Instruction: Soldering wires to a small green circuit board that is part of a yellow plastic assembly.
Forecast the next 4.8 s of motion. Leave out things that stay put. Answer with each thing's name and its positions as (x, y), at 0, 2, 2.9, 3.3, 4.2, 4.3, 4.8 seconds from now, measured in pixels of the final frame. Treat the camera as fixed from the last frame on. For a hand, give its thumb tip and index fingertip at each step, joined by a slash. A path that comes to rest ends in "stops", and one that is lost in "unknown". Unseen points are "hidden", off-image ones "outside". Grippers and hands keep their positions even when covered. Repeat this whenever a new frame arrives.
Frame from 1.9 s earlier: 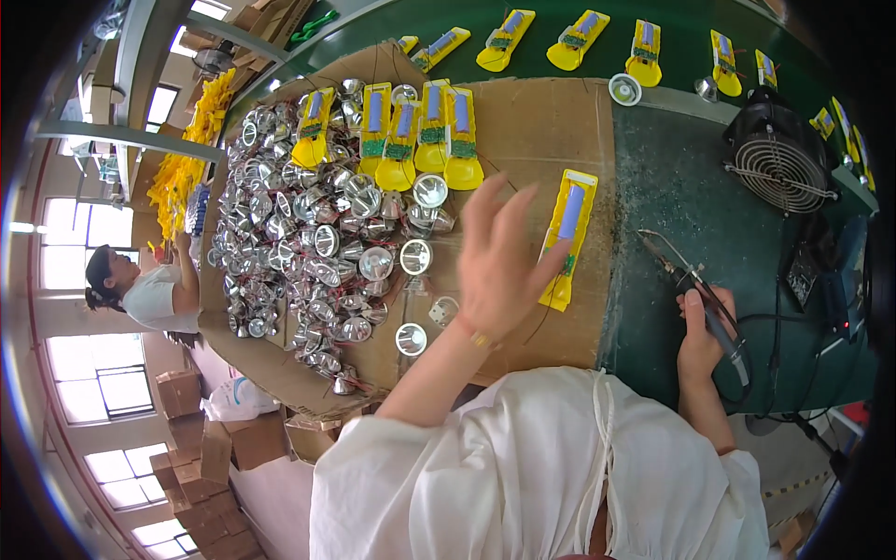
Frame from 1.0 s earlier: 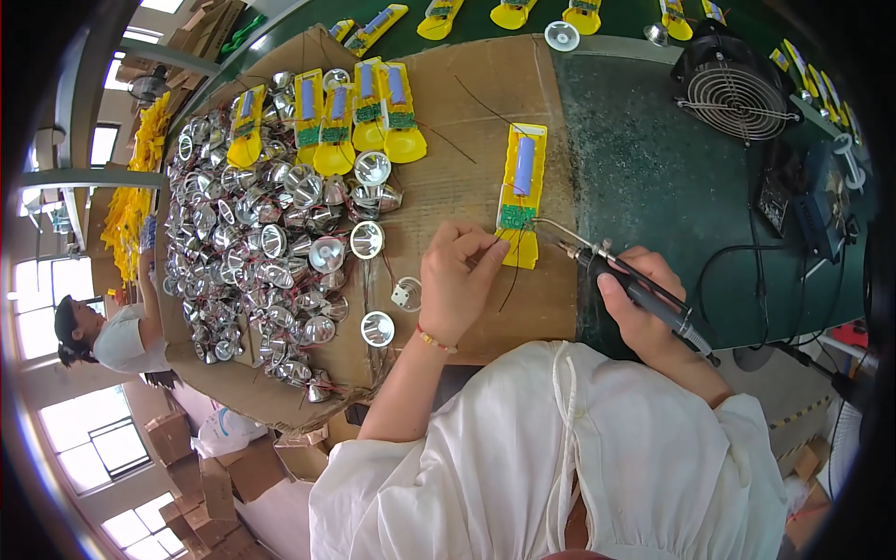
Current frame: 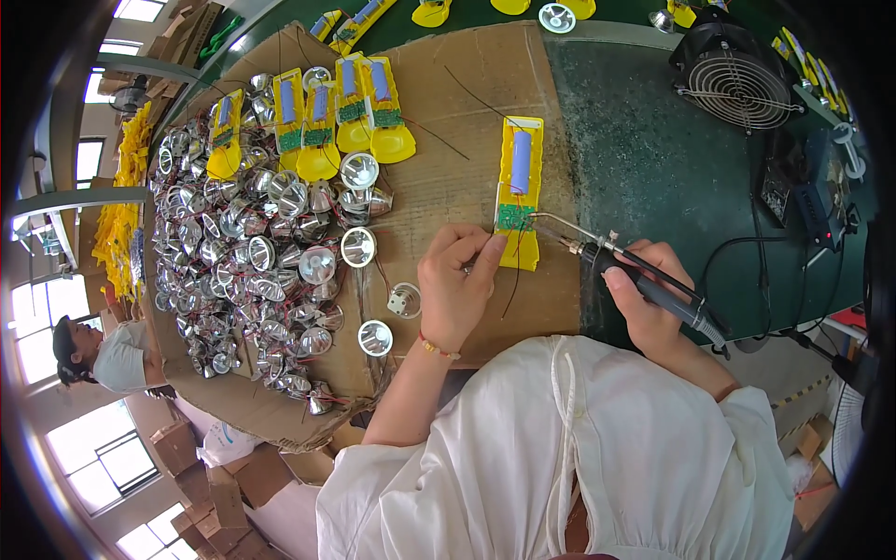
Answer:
soldering iron with solder feeder: (647, 284) (685, 252) (695, 246) (693, 256) (683, 275) (671, 275) (657, 273)
yellow housing with battery and circuit board: (518, 192) outside outside stops
yellow housing with battery and circuit board: outside outside (522, 172) (530, 174) stops
silver reflector cup with wires: (466, 267) (546, 16) outside stops
silver reflector cup with wires: (403, 300) (403, 300) (403, 300) (406, 304) (461, 290) (481, 284) hidden
left hand: (497, 240)/(493, 239) (482, 12)/(473, 24) (508, 231)/(490, 229) (388, 272)/(377, 273) (473, 255)/(463, 253) (486, 243)/(479, 239) (512, 222)/(506, 226)
right hand: (611, 272)/(622, 260) (659, 237)/(669, 233) (670, 225)/(674, 223) (671, 235)/(676, 228) (659, 257)/(666, 249) (644, 263)/(654, 253) (618, 256)/(630, 246)

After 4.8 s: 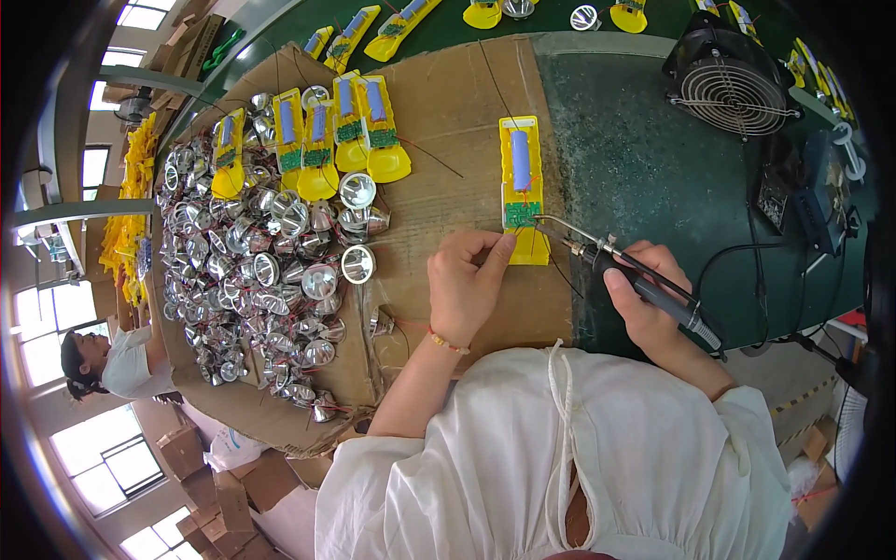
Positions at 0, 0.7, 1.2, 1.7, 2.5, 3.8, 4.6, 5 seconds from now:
soldering iron with solder feeder: (647, 287) (642, 287) (629, 277) (641, 280) (674, 261) (690, 261) (621, 239) (629, 241)
yellow housing with battery and circuit board: (483, 11) (483, 11) (483, 11) (483, 11) outside (503, 165) stops
left hand: (506, 238)/(500, 242) (507, 236)/(501, 242) (508, 230)/(500, 238) (506, 228)/(498, 238) outside (400, 294)/(384, 292) (480, 212)/(476, 218) (482, 212)/(475, 218)
right hand: (607, 272)/(621, 261) (611, 274)/(625, 263) (595, 263)/(610, 255) (613, 265)/(624, 255) (641, 244)/(652, 241) (663, 240)/(666, 233) (577, 222)/(593, 216) (589, 224)/(601, 220)

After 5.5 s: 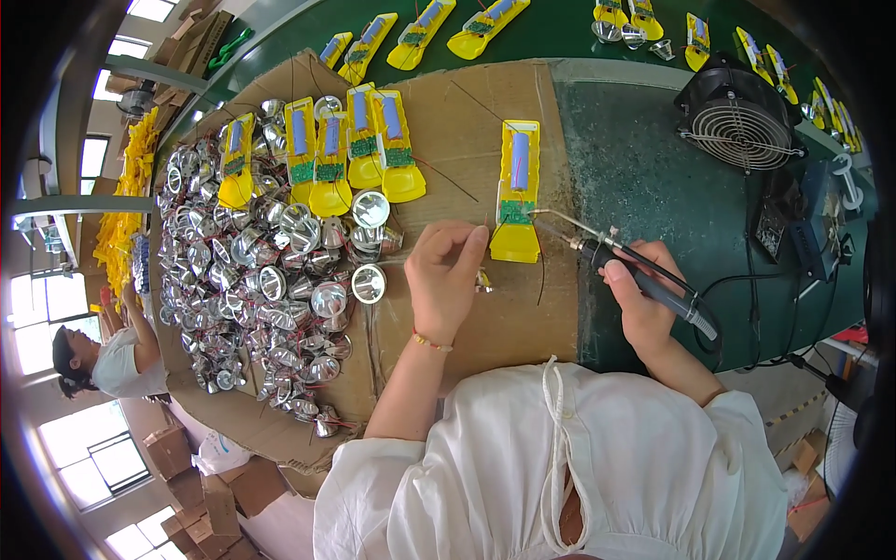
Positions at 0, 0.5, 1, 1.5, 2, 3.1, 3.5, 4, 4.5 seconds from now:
soldering iron with solder feeder: (641, 280) (631, 279) (647, 280) (689, 287) (677, 281) (683, 275) (689, 275) (690, 279) (693, 284)
yellow housing with battery and circuit board: (517, 190) (517, 190) (517, 190) (517, 190) (528, 183) (623, 24) stops
yellow housing with battery and circuit board: (486, 24) (486, 24) (486, 24) (486, 24) (486, 24) (530, 201) (525, 225) stops
silver reflector cup with wires: (483, 281) (494, 294) (493, 294) (609, 49) stops
silver reflector cup with wires: hidden hidden hidden hidden hidden (388, 240) (384, 242) (416, 255) hidden
left hand: (486, 235)/(481, 236) (508, 233)/(501, 233) (508, 233)/(501, 233) (500, 222)/(482, 222) (522, 223)/(481, 236) (533, 243)/(504, 187) (397, 236)/(381, 234) (425, 265)/(417, 266) (468, 268)/(465, 254)
right hand: (607, 262)/(618, 254) (595, 262)/(609, 257) (616, 262)/(628, 255) (664, 269)/(670, 263) (654, 266)/(660, 262) (661, 257)/(664, 253) stops

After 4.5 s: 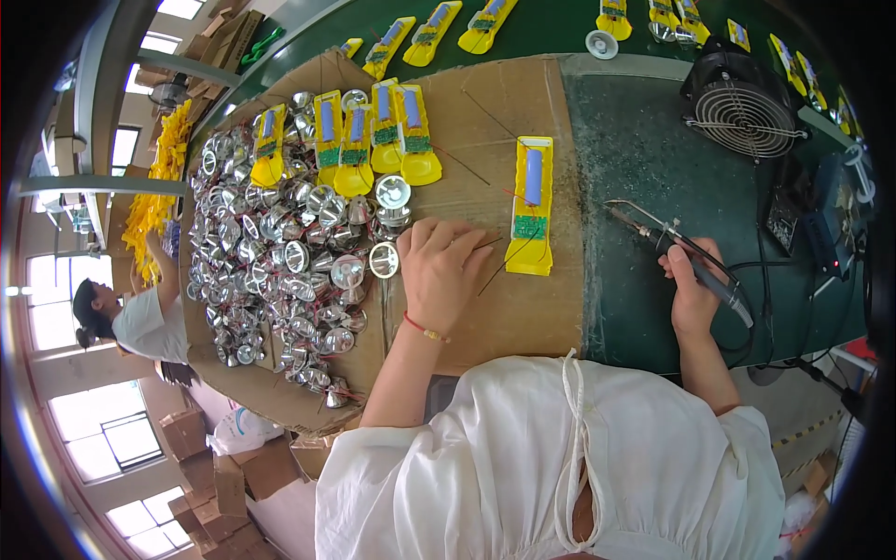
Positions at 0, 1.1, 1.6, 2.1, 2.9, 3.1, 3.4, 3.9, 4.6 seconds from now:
soldering iron with solder feeder: (701, 272) (641, 296) (642, 291) (643, 283) (692, 267) (678, 265) (672, 268) (688, 259) (685, 263)
yellow housing with battery and circuit board: (531, 206) (531, 206) (531, 206) (531, 206) (551, 166) (584, 41) (602, 12) stops
yellow housing with battery and circuit board: (487, 22) (487, 22) (487, 22) (487, 22) (487, 22) (487, 22) (537, 9) (527, 210) (527, 210)
silver reflector cup with wires: hidden hidden hidden hidden (543, 259) (579, 79) (573, 37) stops
left hand: (481, 248)/(478, 235) (521, 247)/(515, 251) (521, 242)/(513, 251) (522, 241)/(514, 249) (529, 215)/(524, 222) (553, 60)/(541, 66) (521, 39)/(509, 11) (503, 248)/(471, 211) (378, 221)/(370, 224)
right hand: (673, 245)/(676, 241) (606, 278)/(619, 273) (607, 276)/(621, 269) (603, 264)/(614, 261) (666, 246)/(671, 244) (653, 244)/(662, 243) (643, 249)/(656, 248) (663, 233)/(666, 231) (657, 239)/(663, 237)

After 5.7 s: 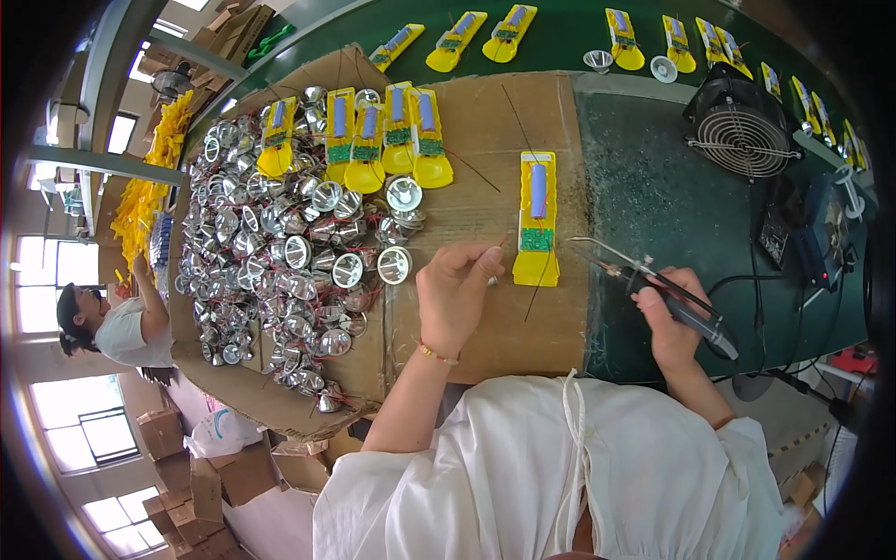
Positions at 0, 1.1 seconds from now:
soldering iron with solder feeder: (672, 302) (636, 290)
left hand: (495, 253)/(494, 253) (516, 257)/(512, 264)
right hand: (642, 290)/(651, 282) (600, 275)/(611, 273)

